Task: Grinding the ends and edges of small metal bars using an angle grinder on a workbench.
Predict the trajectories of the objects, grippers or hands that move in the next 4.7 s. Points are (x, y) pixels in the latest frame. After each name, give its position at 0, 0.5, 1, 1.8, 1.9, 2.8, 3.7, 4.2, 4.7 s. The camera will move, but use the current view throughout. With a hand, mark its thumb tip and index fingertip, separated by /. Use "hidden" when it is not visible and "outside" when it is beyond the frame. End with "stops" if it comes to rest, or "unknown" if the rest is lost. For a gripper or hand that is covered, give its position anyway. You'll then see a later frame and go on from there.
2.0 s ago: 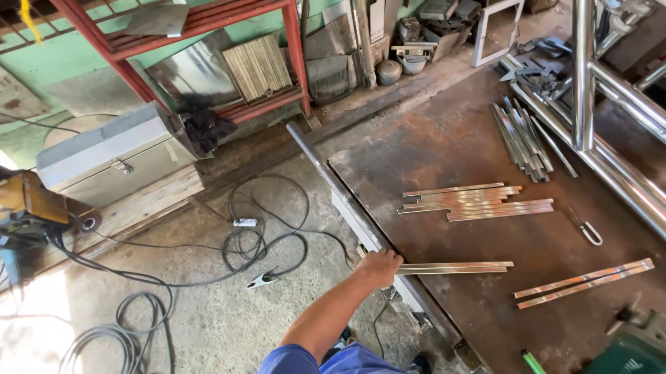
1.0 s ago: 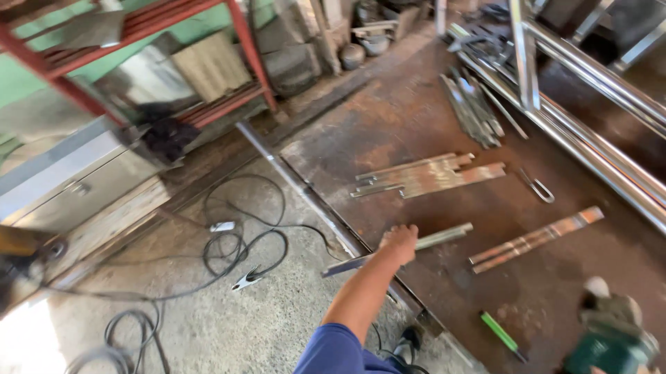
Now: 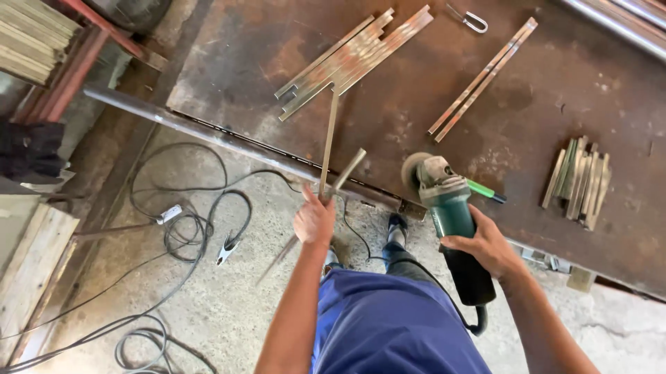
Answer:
green and black angle grinder: (453, 226) (467, 224) (426, 224) (419, 215) (417, 216) (414, 206) (425, 208) (438, 209) (526, 217)
long square metal bar: (314, 215) (322, 188) (347, 207) (349, 211) (349, 216) (350, 209) (348, 207) (346, 210) (375, 163)
long square metal bar: (328, 151) (349, 131) stops
left hand: (333, 200)/(305, 188) (352, 168)/(336, 172) (349, 204)/(350, 220) (345, 205)/(349, 226) (353, 229)/(348, 218) (347, 204)/(353, 225) (342, 203)/(348, 224) (342, 201)/(343, 222) (391, 189)/(385, 183)
right hand: (437, 247)/(445, 219) (441, 245)/(452, 220) (408, 238)/(416, 217) (408, 228)/(411, 205) (404, 231)/(407, 208) (403, 223)/(408, 204) (413, 229)/(418, 209) (424, 229)/(426, 208) (513, 232)/(506, 217)

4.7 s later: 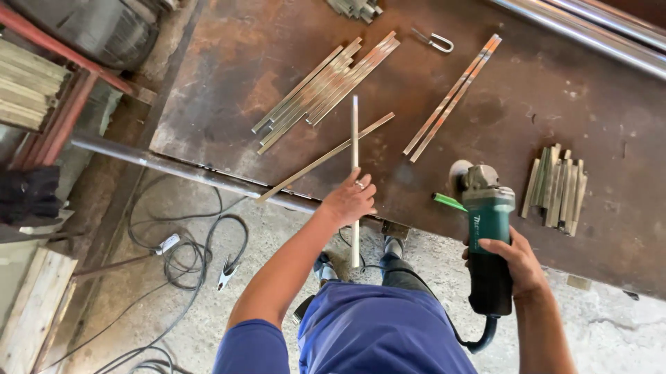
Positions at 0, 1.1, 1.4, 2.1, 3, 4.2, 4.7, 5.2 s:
green and black angle grinder: (487, 237) (393, 245) (401, 245) (400, 243) (391, 243) (519, 247) (520, 241) (413, 252)
long square metal bar: (355, 182) (331, 241) (333, 239) (331, 240) (332, 241) (438, 110) (470, 100) (470, 100)
long square metal bar: (326, 157) (326, 157) (326, 157) (326, 157) (326, 157) (326, 157) (329, 158) (326, 245)
left hand: (372, 206)/(367, 200) (331, 246)/(333, 253) (330, 244)/(334, 252) (324, 241)/(331, 268) (336, 248)/(330, 261) (412, 150)/(411, 131) (341, 154)/(333, 153) (322, 250)/(325, 257)
right hand: (487, 246)/(481, 231) (380, 257)/(387, 237) (387, 258)/(393, 237) (386, 256)/(391, 235) (380, 252)/(384, 230) (516, 255)/(508, 238) (518, 251)/(510, 232) (398, 269)/(402, 247)

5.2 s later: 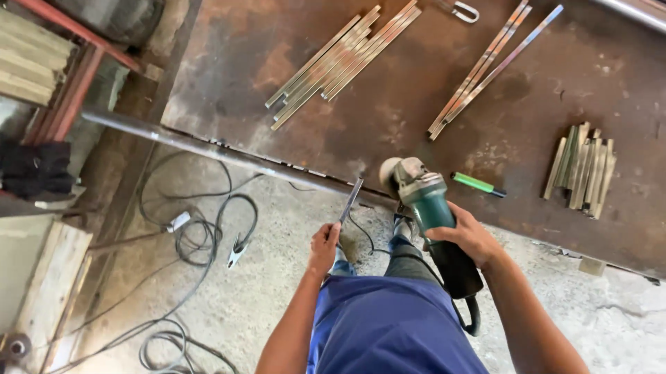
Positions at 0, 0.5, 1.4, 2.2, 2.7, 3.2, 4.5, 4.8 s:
green and black angle grinder: (435, 223) (398, 233) (394, 233) (399, 232) (395, 231) (484, 231) (390, 230) (395, 228)
long square metal bar: (342, 218) (335, 222) (335, 221) (335, 221) (332, 221) (354, 160) (328, 220) (330, 218)
left hand: (337, 225)/(340, 232) (336, 226)/(339, 233) (336, 219)/(341, 234) (330, 214)/(339, 237) (324, 214)/(336, 236) (374, 198)/(364, 194) (332, 224)/(336, 226) (332, 223)/(335, 226)
right hand: (420, 241)/(423, 219) (382, 243)/(394, 217) (379, 243)/(384, 220) (389, 241)/(393, 220) (386, 244)/(390, 222) (458, 234)/(467, 227) (376, 242)/(383, 221) (382, 238)/(388, 218)

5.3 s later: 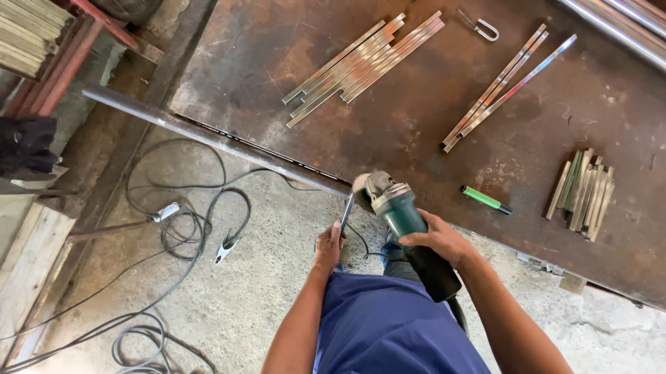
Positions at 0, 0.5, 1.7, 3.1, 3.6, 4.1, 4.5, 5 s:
green and black angle grinder: (410, 234) (424, 237) (420, 235) (592, 252) (590, 248) (584, 294) (612, 304) (620, 286)
pair of long shiny metal bars: (494, 87) (494, 87) (494, 87) (494, 87) (494, 87) (494, 87) (491, 108) (478, 114)
left hand: (338, 223)/(345, 238) (347, 225)/(348, 244) (339, 222)/(347, 244) (557, 142)/(543, 133) unknown
right hand: (400, 244)/(401, 222) (413, 249)/(415, 227) (408, 247)/(409, 227) (586, 263)/(575, 251) (593, 258)/(564, 239) (606, 313)/(571, 275) (632, 317)/(598, 288) (623, 282)/(596, 274)

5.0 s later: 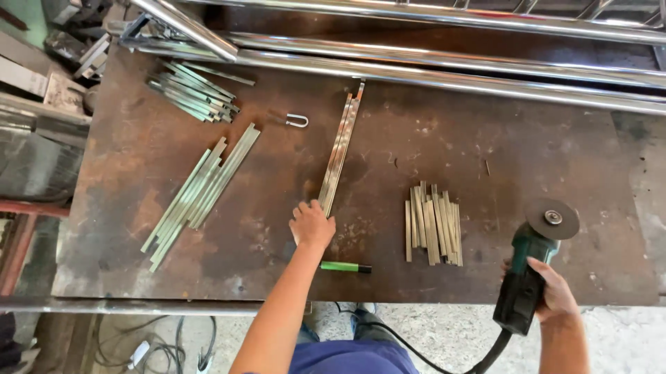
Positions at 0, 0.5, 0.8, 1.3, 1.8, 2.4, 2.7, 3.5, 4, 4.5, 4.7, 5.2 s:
green and black angle grinder: (533, 268) (522, 243) (531, 253) (534, 246) (530, 252) stops
pair of long shiny metal bars: (338, 154) (344, 149) (361, 144) (376, 151) (384, 150) (394, 154) (383, 153) stops
pile of short metal bars: (434, 224) (434, 224) (434, 224) (434, 224) (425, 199) (448, 208) (441, 204) (407, 203) stops
bundle of medium-length square metal bars: (200, 192) (200, 192) (200, 192) (200, 192) (200, 192) (200, 192) (200, 192) (209, 174) (219, 187) (220, 185) (211, 185) (203, 175)
left hand: (325, 217)/(314, 210) (326, 207)/(320, 199) (339, 199)/(331, 185) (383, 201)/(369, 193) (389, 203)/(370, 194) (398, 195)/(384, 184) (381, 189)/(368, 189) (233, 206)/(206, 186) (242, 200)/(218, 190) (244, 199)/(230, 190) (240, 197)/(225, 189) (222, 184)/(225, 183)
right hand: (533, 262)/(515, 261) (515, 240)/(524, 250) (523, 248)/(536, 263) (522, 238)/(544, 249) (396, 212)/(450, 195) (419, 225)/(476, 213) (419, 224)/(475, 210) (225, 178)/(250, 188) (236, 183)/(256, 188) (214, 176)/(248, 187) (203, 172)/(236, 186) (194, 173)/(231, 178)

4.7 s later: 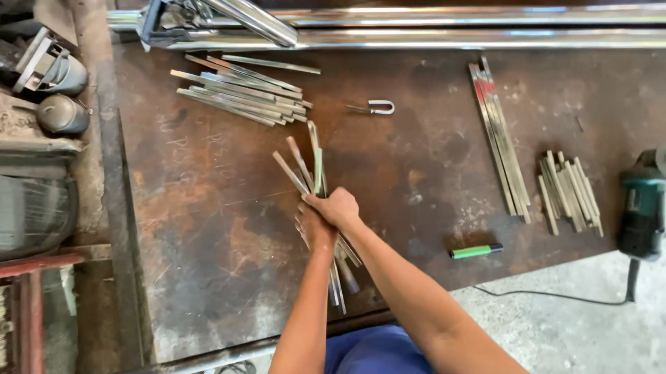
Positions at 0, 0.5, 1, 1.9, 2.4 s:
bundle of medium-length square metal bars: (323, 213) (334, 206) (428, 158) (419, 220) (416, 133)
left hand: (334, 217)/(313, 210) (341, 210)/(333, 206) (408, 196)/(403, 180) (442, 227)/(431, 205) (436, 112)/(417, 114)
right hand: (305, 200)/(331, 206) (307, 205)/(333, 198) (376, 193)/(408, 171) (374, 218)/(387, 182) (406, 193)/(422, 176)

